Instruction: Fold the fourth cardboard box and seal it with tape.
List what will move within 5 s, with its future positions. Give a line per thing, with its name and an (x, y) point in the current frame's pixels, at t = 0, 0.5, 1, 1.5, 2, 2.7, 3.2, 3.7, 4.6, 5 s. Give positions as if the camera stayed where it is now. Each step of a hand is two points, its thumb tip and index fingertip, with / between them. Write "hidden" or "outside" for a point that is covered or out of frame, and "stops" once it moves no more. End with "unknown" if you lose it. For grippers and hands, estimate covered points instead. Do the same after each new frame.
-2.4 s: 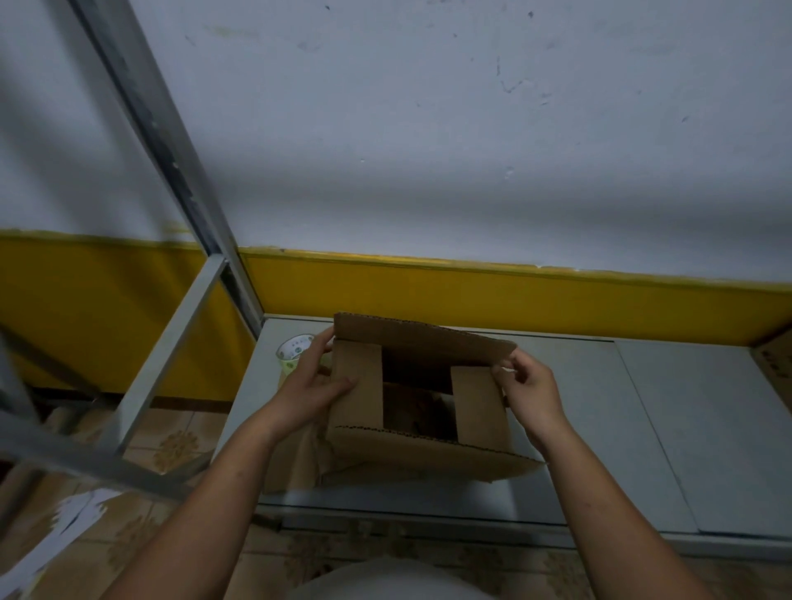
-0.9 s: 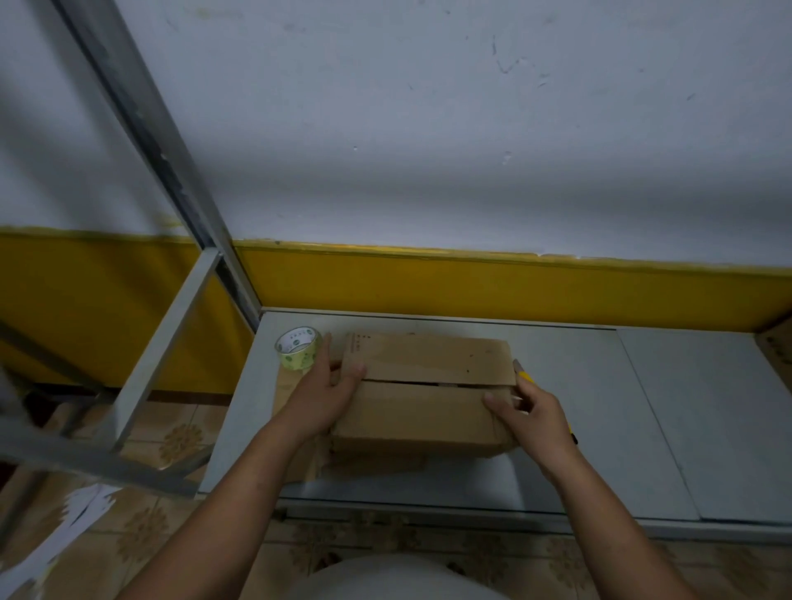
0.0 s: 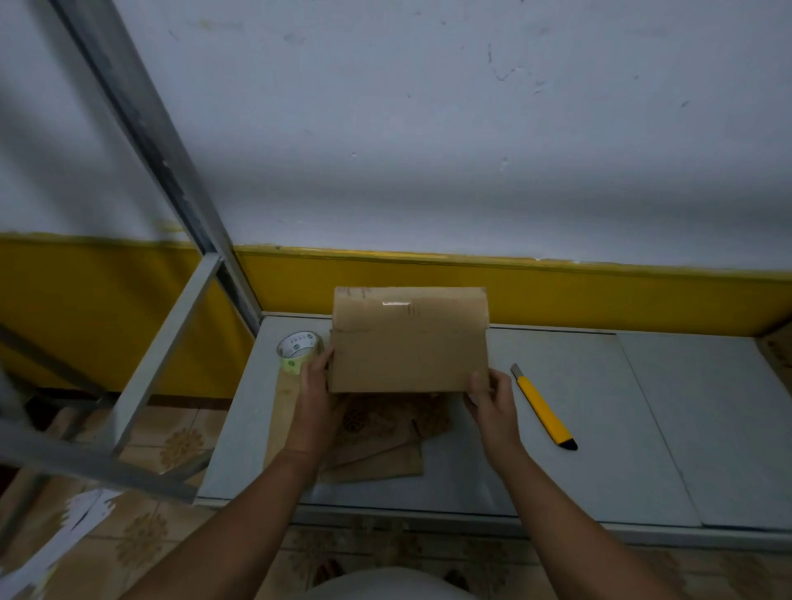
small brown cardboard box: (408, 341) (428, 377) (418, 387) (415, 390) (410, 398) stops
roll of clear tape with green print: (299, 351) (299, 351) (299, 351) (299, 351) (299, 351) (299, 351) (299, 351) (300, 349) (356, 271) (369, 306)
left hand: (352, 388)/(331, 342) (360, 419)/(337, 388) (323, 390)/(335, 391) (354, 396)/(338, 363) (354, 395)/(353, 336) (348, 384)/(349, 364) (349, 374)/(348, 352) (296, 374)/(300, 346) (344, 313)/(349, 304) (352, 347)/(363, 330)
right hand: (462, 378)/(477, 370) (480, 443)/(489, 420) (493, 420)/(482, 425) (476, 414)/(492, 363) (494, 388)/(473, 390) (470, 397)/(483, 386) (476, 390)/(490, 371) (502, 395)/(501, 384) (367, 298)/(385, 234) (411, 292)/(407, 269)

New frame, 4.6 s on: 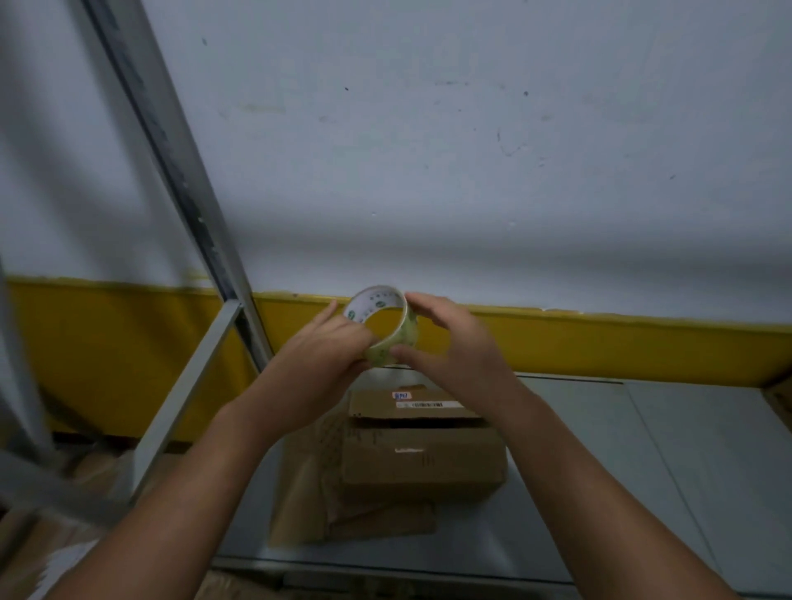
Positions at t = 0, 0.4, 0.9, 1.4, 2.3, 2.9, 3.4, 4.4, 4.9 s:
roll of clear tape with green print: (380, 324) (391, 358) (410, 384) (406, 401) (399, 410) (387, 402) (343, 410) (315, 432) (312, 430)
left hand: (366, 364)/(371, 355) (372, 397)/(384, 380) (399, 417)/(417, 382) (422, 409)/(422, 383) (416, 407)/(402, 428) (389, 385)/(369, 415) (361, 387)/(319, 414) (360, 425)/(355, 438) (358, 416)/(353, 436)
right hand: (390, 350)/(406, 289) (431, 344)/(427, 323) (439, 356)/(431, 340) (443, 382)/(433, 369) (478, 365)/(468, 373) (511, 362)/(506, 367) (515, 376)/(507, 380) (516, 406)/(510, 408) (505, 422)/(501, 426)

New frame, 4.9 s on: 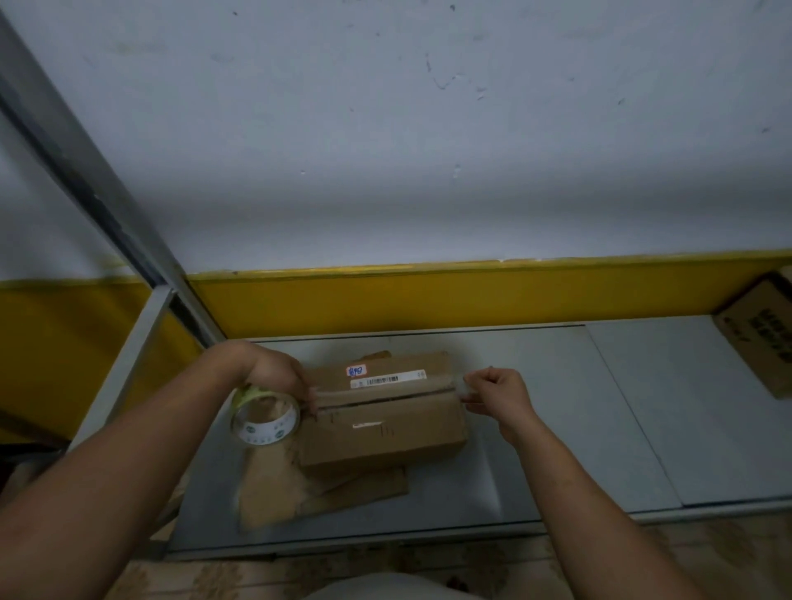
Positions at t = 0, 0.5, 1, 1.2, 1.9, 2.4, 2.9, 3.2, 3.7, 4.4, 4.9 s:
small brown cardboard box: (382, 412) (382, 412) (387, 415) (386, 415) (386, 412) (378, 413) (372, 414) (372, 414) (370, 415) (369, 413) (389, 386)
roll of clear tape with green print: (265, 414) (270, 414) (276, 412) (274, 412) (273, 411) (265, 419) (260, 413) (258, 416) (227, 428) (253, 450) (313, 467)
left hand: (315, 393)/(312, 413) (319, 395)/(313, 414) (320, 396)/(316, 414) (318, 400)/(312, 416) (323, 395)/(312, 409) (308, 390)/(266, 405) (288, 388)/(262, 407) (291, 394)/(257, 408) (272, 410)/(245, 401) (298, 425)/(263, 441) (339, 436)/(329, 394)
right hand: (468, 379)/(464, 383) (466, 386)/(462, 392) (449, 397)/(451, 404) (447, 396)/(446, 405) (472, 370)/(466, 364) (371, 421)/(395, 366) (369, 426)/(393, 369) (369, 427)/(393, 371) (370, 426)/(394, 371) (376, 422)/(393, 364) (418, 379)/(428, 341)

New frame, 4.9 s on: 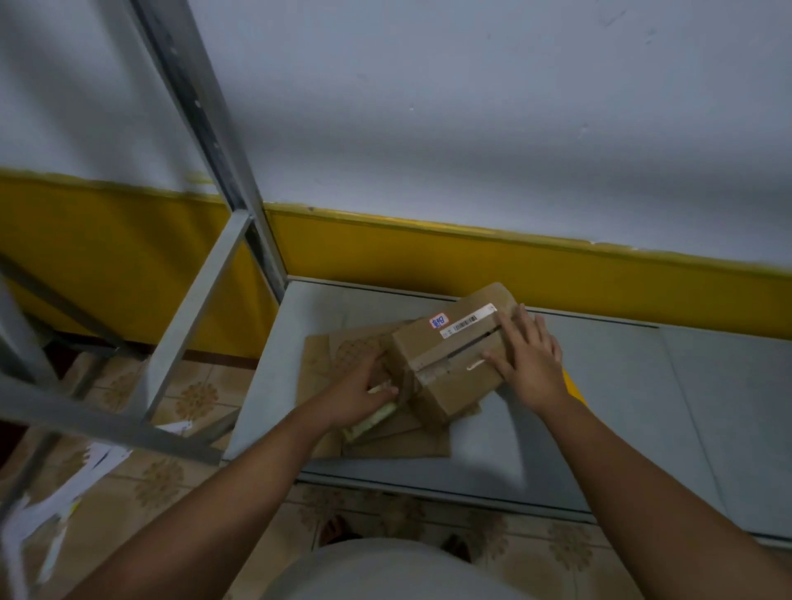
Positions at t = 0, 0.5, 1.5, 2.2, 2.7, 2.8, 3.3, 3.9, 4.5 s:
small brown cardboard box: (454, 353) (473, 348) stops
roll of clear tape with green print: (368, 414) (387, 416) (381, 422) (375, 420) (365, 404) (355, 382) (342, 375) stops
yellow utility knife: (574, 390) (549, 392) (472, 398) (428, 393) (469, 447) (478, 448) (527, 435) stops
left hand: (397, 391)/(390, 348) (413, 382)/(400, 352) (404, 385)/(407, 401) (402, 384)/(402, 401) (387, 373)/(392, 389) (385, 372)/(387, 378) (370, 404)/(373, 393) (359, 405)/(365, 395) (356, 415)/(377, 397)
right hand: (483, 351)/(498, 314) (548, 357)/(574, 347) (499, 431)/(492, 439) (449, 407)/(455, 421) (493, 461)/(488, 468) (507, 469)/(489, 451) (560, 470)/(548, 433) (553, 467)/(549, 435) (548, 465)/(548, 429)

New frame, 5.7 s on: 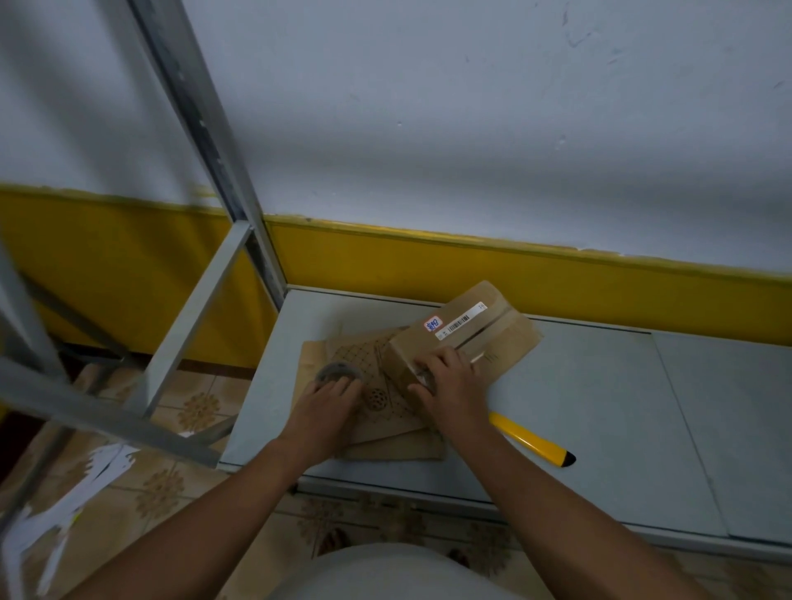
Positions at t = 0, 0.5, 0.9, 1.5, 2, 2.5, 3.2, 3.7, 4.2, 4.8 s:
small brown cardboard box: (463, 348) (429, 348) (435, 345) stops
roll of clear tape with green print: (338, 384) (339, 384) (332, 369) (374, 338) (413, 368) (386, 391) (355, 385) (347, 386) (345, 387) (346, 401)
left hand: (345, 426)/(358, 397) (358, 407)/(357, 394) (351, 396)/(342, 385) (398, 375)/(382, 364) (413, 376)/(410, 372) (418, 383)/(384, 402) (403, 367)/(352, 381) (396, 374)/(360, 373) (395, 375)/(360, 370) (389, 393)/(355, 396)
right hand: (411, 387)/(418, 359) (435, 404)/(422, 383) (421, 398)/(422, 367) (401, 360)/(407, 327) (446, 345)/(437, 343) (466, 371)/(458, 366) (506, 369)/(500, 367) (507, 388)/(505, 387) (499, 393)/(498, 392) (484, 407)/(483, 405)

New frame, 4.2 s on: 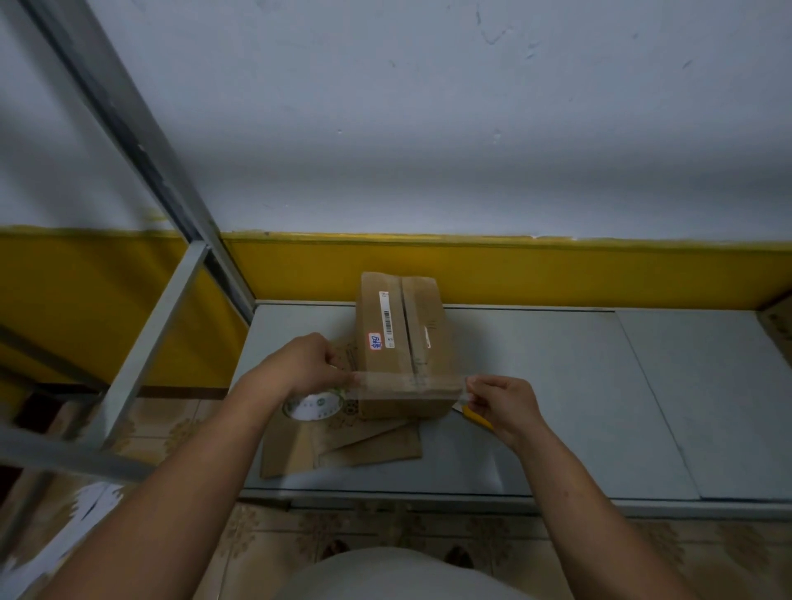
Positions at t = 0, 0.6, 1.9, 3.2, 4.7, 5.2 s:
small brown cardboard box: (406, 345) (406, 345) (381, 342) (374, 349) stops
roll of clear tape with green print: (313, 396) (316, 410) (373, 434) (374, 462) (354, 468) (353, 469)
yellow utility knife: (483, 421) (483, 421) (483, 421) (422, 432) (397, 429) (416, 446)
left hand: (361, 379)/(325, 378) (358, 397)/(326, 404) (396, 400)/(372, 418) (392, 422)/(391, 387) (378, 429)/(390, 391) (376, 430)/(393, 391)
right hand: (468, 385)/(467, 384) (456, 400)/(455, 399) (467, 343)/(457, 351) (438, 442)/(442, 462) (412, 425)/(433, 445) (436, 449)/(447, 477)

